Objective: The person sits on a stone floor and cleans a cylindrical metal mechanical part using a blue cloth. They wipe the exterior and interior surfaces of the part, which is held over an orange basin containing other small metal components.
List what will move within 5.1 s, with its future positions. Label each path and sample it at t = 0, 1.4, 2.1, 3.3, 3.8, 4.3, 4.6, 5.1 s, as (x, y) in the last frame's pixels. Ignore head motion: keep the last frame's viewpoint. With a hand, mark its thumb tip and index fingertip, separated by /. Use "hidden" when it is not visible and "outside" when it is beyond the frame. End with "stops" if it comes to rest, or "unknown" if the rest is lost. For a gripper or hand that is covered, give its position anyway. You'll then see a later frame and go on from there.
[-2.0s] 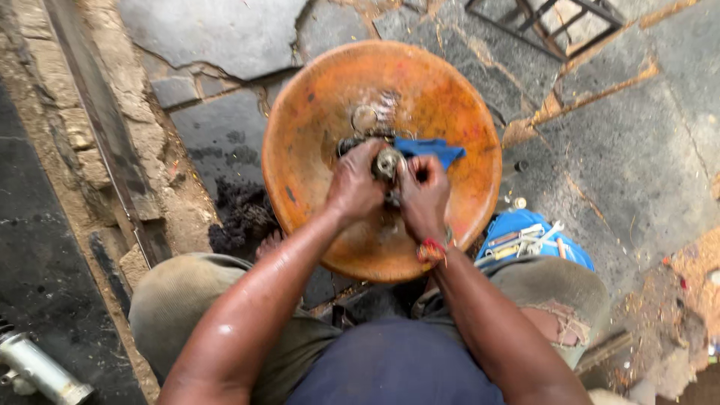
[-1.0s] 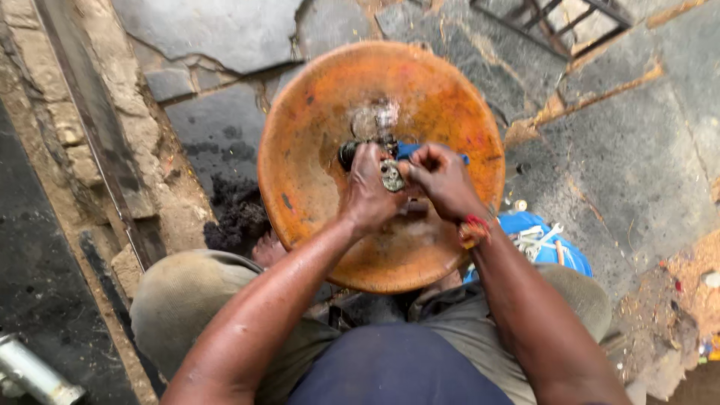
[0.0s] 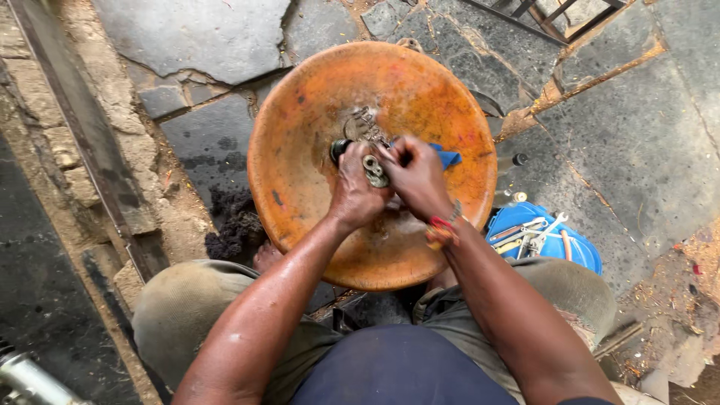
small folded piece of brown sandpaper: (385, 152) (390, 153) (389, 149) (403, 162) (402, 154) (392, 155) (388, 149) (411, 165)
left hand: (393, 183)/(375, 151) (395, 184)/(375, 146) (392, 188)/(382, 150) (400, 184)/(378, 139) (392, 181)/(375, 138) (398, 200)/(379, 153) (389, 189)/(377, 154) (393, 189)/(378, 158)
right hand: (381, 158)/(393, 167) (382, 155)/(399, 167) (381, 151)/(392, 161) (388, 157)/(398, 165) (385, 159)/(394, 169) (388, 156)/(399, 165) (386, 152)/(397, 163) (397, 165)/(403, 175)

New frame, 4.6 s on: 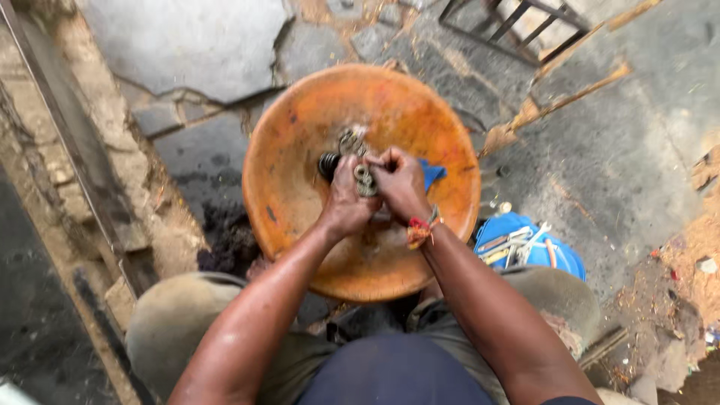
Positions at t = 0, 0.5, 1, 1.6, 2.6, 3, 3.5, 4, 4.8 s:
cylindrical metal part: (364, 180) (368, 181) (372, 180) (369, 180) (360, 173) (366, 172) (355, 171) (369, 170) (349, 159)
small folded piece of brown sandpaper: (376, 161) (397, 175) (386, 158) (371, 169) hidden hidden hidden hidden hidden
left hand: (378, 199)/(365, 166) (382, 198)/(366, 169) (383, 197)/(370, 156) (381, 195)/(371, 159) (359, 144)/(363, 143) (375, 153)/(360, 142) (349, 135)/(361, 142) (376, 145)/(374, 144) (365, 133)/(318, 135)
right hand: (374, 164)/(384, 174) (384, 175)/(391, 185) (376, 164)/(382, 169) (364, 171)/(380, 167) (369, 196)/(369, 169) (367, 199)/(356, 167) (359, 206)/(358, 162) (358, 218)/(360, 165) (390, 168)/(370, 162)

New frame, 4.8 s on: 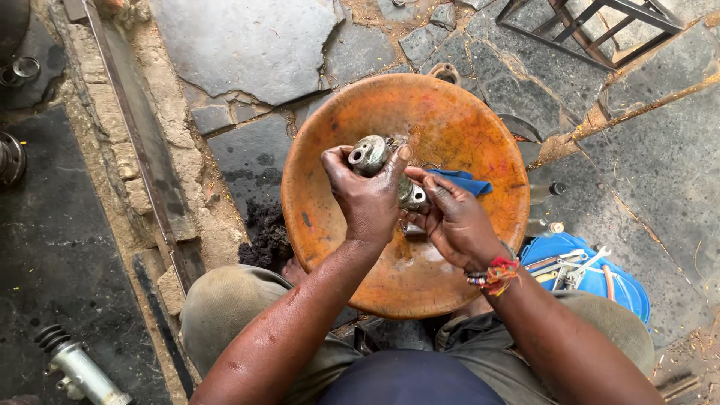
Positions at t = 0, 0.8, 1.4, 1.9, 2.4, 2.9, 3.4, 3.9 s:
cylindrical metal part: (386, 172) (400, 196) (409, 205) (406, 199) (411, 207) (404, 204) stops
small folded piece of brown sandpaper: hidden hidden (440, 175) (435, 176) (431, 172) (465, 159) (441, 179) (423, 169)
left hand: (403, 148)/(355, 148) (432, 212)/(411, 176) (433, 215)/(425, 184) (439, 211)/(420, 179) (432, 214)/(424, 185) (434, 212)/(417, 184) stops
right hand: (430, 182)/(409, 174) (436, 177)/(418, 157) (428, 170)/(429, 174) (426, 172)/(426, 172) (423, 167)/(424, 167) (449, 155)/(444, 155) (427, 181)/(427, 164) (418, 174)/(427, 182)

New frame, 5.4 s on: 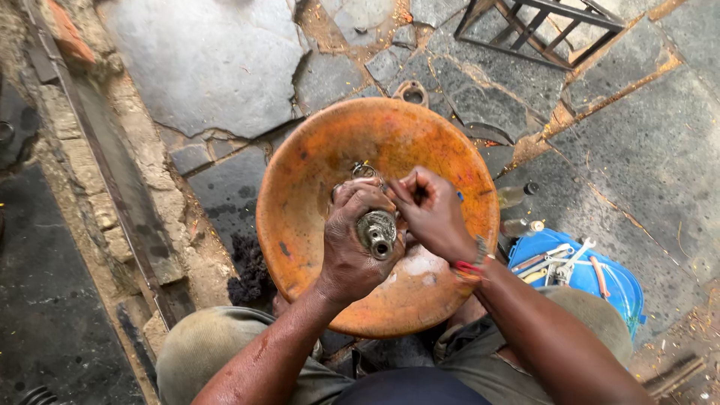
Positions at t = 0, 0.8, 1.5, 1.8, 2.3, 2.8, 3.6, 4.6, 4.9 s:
left hand: (405, 235)/(389, 210) (402, 234)/(386, 203) (399, 233)/(384, 205) (396, 231)/(385, 204) (399, 236)/(388, 207) (395, 229)/(384, 204) (404, 229)/(390, 204) (402, 221)/(384, 192) (409, 221)/(387, 195)
right hand: (388, 188)/(398, 198) (386, 179)/(395, 193) (384, 186)/(389, 193) (382, 182)/(386, 191) (389, 190)/(390, 192) (386, 199)/(385, 187) (385, 180)/(393, 191) (384, 188)/(389, 191) (384, 181)/(391, 185)

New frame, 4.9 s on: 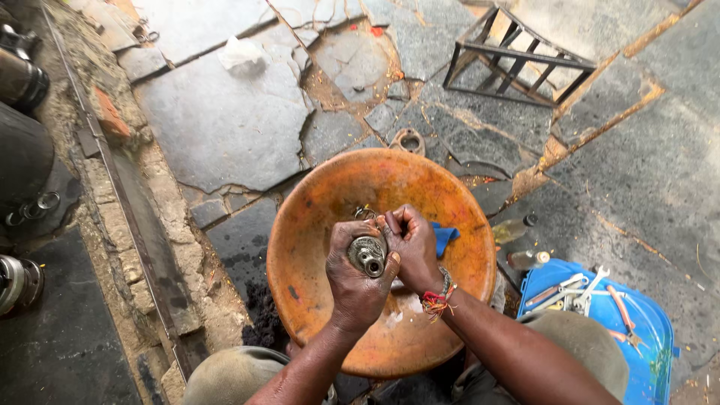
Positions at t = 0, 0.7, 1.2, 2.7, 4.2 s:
cylindrical metal part: (367, 254) (358, 244) (347, 246) (330, 231) (354, 254)
small folded piece of brown sandpaper: (393, 223) (383, 217) (391, 229) (413, 222) (401, 249)
left hand: (396, 257)/(373, 234) (385, 248)/(361, 226) (381, 250)/(358, 229) (358, 232)/(344, 219) (378, 262)/(355, 231)
right hand: (377, 221)/(384, 225) (370, 216)/(380, 226) (376, 227)/(379, 227) (399, 224)/(392, 221) (382, 239)/(384, 235)

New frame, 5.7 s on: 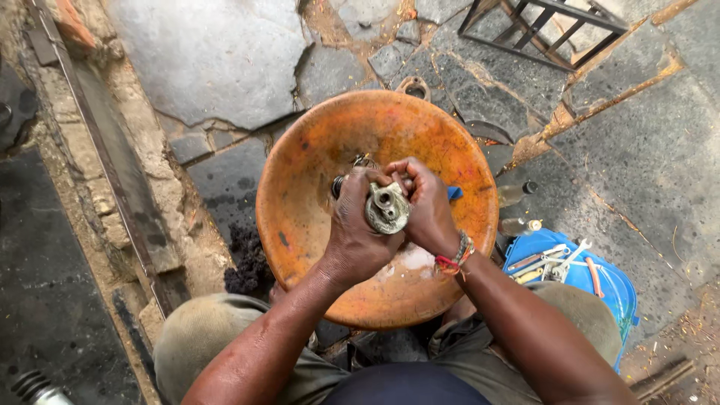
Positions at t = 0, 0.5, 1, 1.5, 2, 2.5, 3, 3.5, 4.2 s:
cylindrical metal part: (386, 208) (362, 197) (388, 209) (366, 197) (380, 205) (376, 204) (362, 197) (369, 195) (363, 199)
small folded piece of brown sandpaper: (401, 183) (408, 205) (399, 182) (403, 198) (402, 189) (400, 185) (404, 200) (400, 183) (415, 190)
left hand: (398, 222)/(381, 187) (387, 215)/(372, 177) (399, 227)/(386, 186) (392, 215)/(375, 174) (406, 222)/(389, 179) (392, 225)/(380, 178) (390, 223)/(369, 177) (388, 220)/(374, 177) (383, 219)/(369, 177)
right hand: (386, 186)/(385, 173) (392, 193)/(389, 182) (388, 185)/(387, 174) (390, 195)/(390, 178) (390, 187)/(387, 175) (379, 194)/(378, 175) (387, 193)/(383, 179) (380, 180)/(382, 172) (397, 186)/(401, 188)

